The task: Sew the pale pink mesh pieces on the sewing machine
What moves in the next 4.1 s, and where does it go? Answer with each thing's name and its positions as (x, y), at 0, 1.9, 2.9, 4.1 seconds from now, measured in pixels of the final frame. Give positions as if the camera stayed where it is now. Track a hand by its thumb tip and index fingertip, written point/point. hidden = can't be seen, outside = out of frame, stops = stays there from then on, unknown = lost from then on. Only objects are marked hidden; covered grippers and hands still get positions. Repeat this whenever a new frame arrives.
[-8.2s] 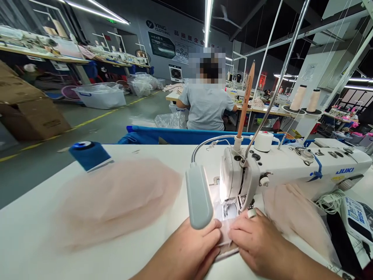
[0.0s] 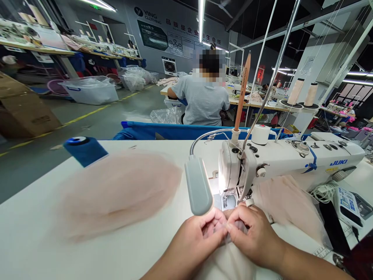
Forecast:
pale pink mesh piece: (226, 241) (227, 232) (229, 233) (225, 212)
right hand: (232, 225)/(231, 232) (236, 236)/(239, 241) (237, 235)/(242, 240) (237, 207)/(232, 216)

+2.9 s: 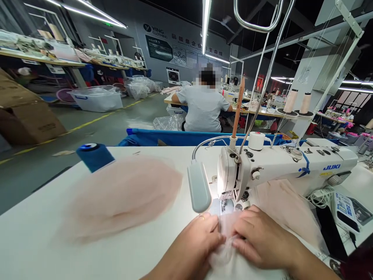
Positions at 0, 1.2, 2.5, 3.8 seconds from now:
pale pink mesh piece: (227, 236) (223, 216) (225, 226) (232, 226)
left hand: (216, 239)/(215, 255) (215, 214)/(219, 224) (216, 229)/(222, 235) (217, 240)/(218, 245)
right hand: (234, 239)/(239, 243) (235, 211)/(230, 220) (234, 229)/(233, 235) (247, 216)/(242, 224)

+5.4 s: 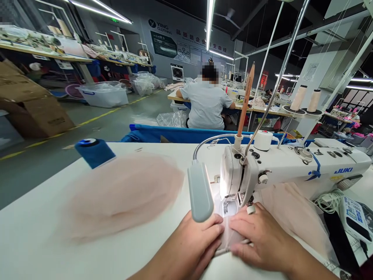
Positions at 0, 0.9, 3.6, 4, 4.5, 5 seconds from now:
pale pink mesh piece: (226, 233) (227, 230) (219, 242) (219, 245) (218, 244) (220, 247)
right hand: (231, 243)/(230, 239) (234, 243)/(238, 251) (224, 238)/(228, 238) (224, 238)/(224, 231) (224, 234)/(224, 230) (228, 232)/(229, 237)

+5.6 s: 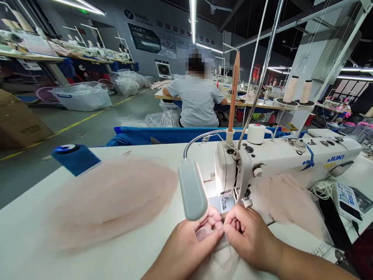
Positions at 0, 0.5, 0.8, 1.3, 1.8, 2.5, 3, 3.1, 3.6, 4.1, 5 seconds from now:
pale pink mesh piece: (221, 243) (222, 244) (222, 244) (224, 246) (223, 240) (225, 232) (224, 232) (223, 231) (222, 219) (228, 228) (227, 225)
left hand: (222, 227)/(217, 229) (223, 230)/(216, 236) (224, 233)/(222, 232) (223, 231)/(212, 239) (212, 222)/(216, 229) (216, 222)/(218, 233) (225, 252)/(224, 224) (219, 264)/(220, 234) (214, 224)/(218, 227) (212, 239)/(222, 254) (213, 227)/(223, 236)
right hand: (226, 229)/(228, 232) (224, 230)/(227, 231) (227, 229)/(228, 235) (228, 228)/(230, 234) (230, 219)/(228, 223) (236, 211)/(229, 221) (238, 226)/(227, 225) (237, 234)/(229, 238) (232, 211)/(232, 221) (237, 232)/(242, 244) (242, 225)/(238, 234)

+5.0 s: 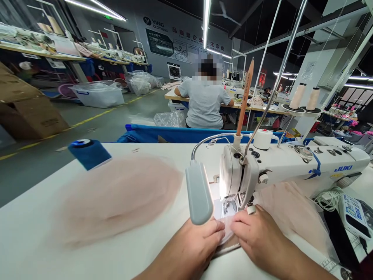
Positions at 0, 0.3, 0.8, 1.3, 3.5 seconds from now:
pale pink mesh piece: (227, 230) (227, 222) (226, 217) (224, 215) (226, 218)
left hand: (214, 232)/(223, 242) (212, 227)/(223, 233) (218, 217)/(228, 224) (215, 222)/(221, 213) (215, 224)/(225, 228)
right hand: (243, 232)/(238, 241) (244, 227)/(236, 233) (243, 223)/(231, 220) (243, 221)/(233, 224) (241, 230)/(231, 235)

